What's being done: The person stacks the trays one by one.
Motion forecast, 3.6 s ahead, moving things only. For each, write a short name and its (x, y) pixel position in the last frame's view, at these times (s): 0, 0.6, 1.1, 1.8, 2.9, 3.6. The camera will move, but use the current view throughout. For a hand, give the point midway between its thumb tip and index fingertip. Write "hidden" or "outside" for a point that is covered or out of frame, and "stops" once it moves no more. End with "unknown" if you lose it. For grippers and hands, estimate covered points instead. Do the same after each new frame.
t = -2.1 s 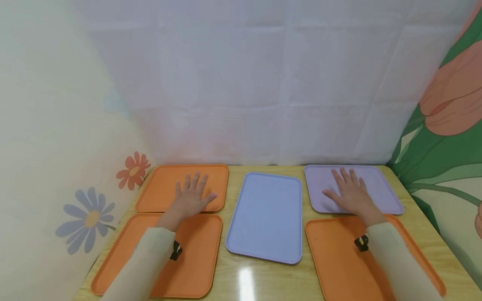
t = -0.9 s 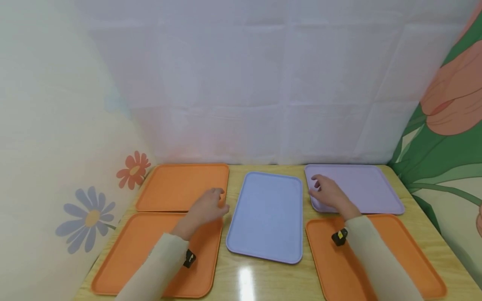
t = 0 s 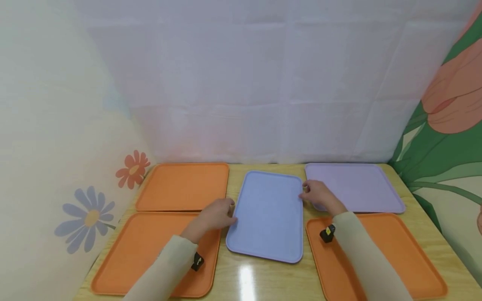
left hand: (220, 212) (220, 217) (220, 222) (220, 222) stops
right hand: (285, 190) (284, 192) (280, 189) (278, 186) (325, 196) (368, 212)

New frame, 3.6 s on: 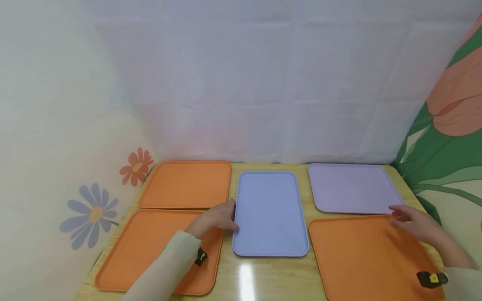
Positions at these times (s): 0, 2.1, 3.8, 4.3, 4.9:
orange tray: (374, 258) (374, 258) hidden (320, 217) (306, 211)
left hand: (223, 217) (224, 210) (238, 193) (247, 197) (234, 194)
right hand: (371, 214) (397, 238) unknown

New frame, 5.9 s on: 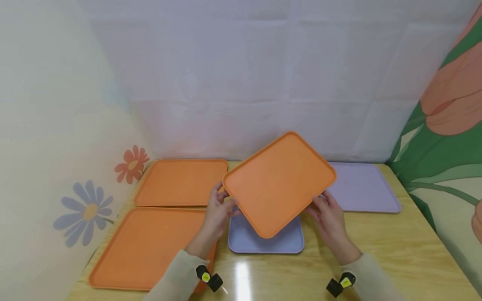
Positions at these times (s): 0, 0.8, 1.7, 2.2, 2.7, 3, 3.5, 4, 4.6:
orange tray: (279, 183) (279, 199) (271, 201) (268, 202) (266, 204) (266, 205) (266, 206) stops
left hand: (216, 190) (226, 196) (222, 197) (220, 198) (219, 201) (219, 202) stops
right hand: (299, 191) (302, 187) (286, 179) (282, 180) (279, 183) (278, 185) (277, 187) (278, 190) (281, 191)

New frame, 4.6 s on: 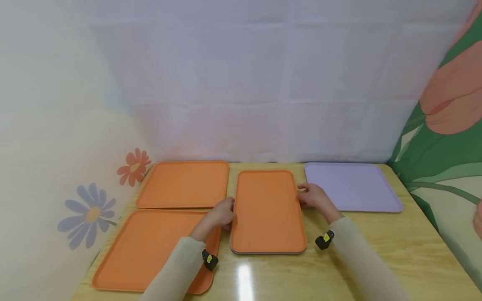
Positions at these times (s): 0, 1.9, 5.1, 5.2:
lavender tray: (352, 186) (352, 186) (333, 183) (327, 184)
right hand: (282, 191) (388, 188) (368, 189) (364, 190)

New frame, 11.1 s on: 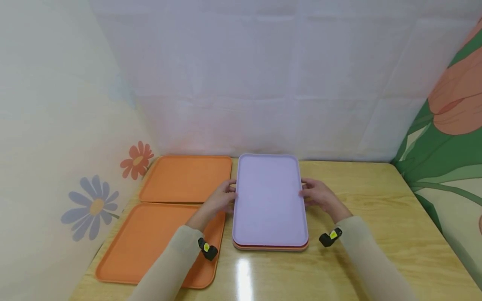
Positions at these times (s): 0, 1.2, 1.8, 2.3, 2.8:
left hand: (223, 187) (223, 193) (224, 194) (214, 191) (180, 192)

